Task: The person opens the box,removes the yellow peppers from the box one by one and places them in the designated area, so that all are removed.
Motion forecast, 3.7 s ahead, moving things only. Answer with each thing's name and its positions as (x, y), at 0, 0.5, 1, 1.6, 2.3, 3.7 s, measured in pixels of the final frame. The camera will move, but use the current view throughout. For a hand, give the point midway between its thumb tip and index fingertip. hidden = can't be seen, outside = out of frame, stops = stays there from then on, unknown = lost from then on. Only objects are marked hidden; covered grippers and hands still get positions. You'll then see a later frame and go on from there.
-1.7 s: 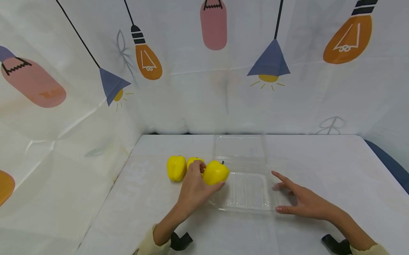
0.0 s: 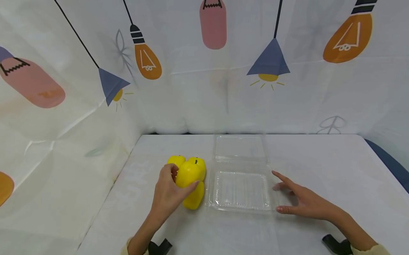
yellow bell pepper: (189, 175) (176, 177) (170, 180) (167, 187) (169, 192) (172, 193)
left hand: (187, 179) (174, 180) (167, 184) (163, 190) (165, 193) (168, 197)

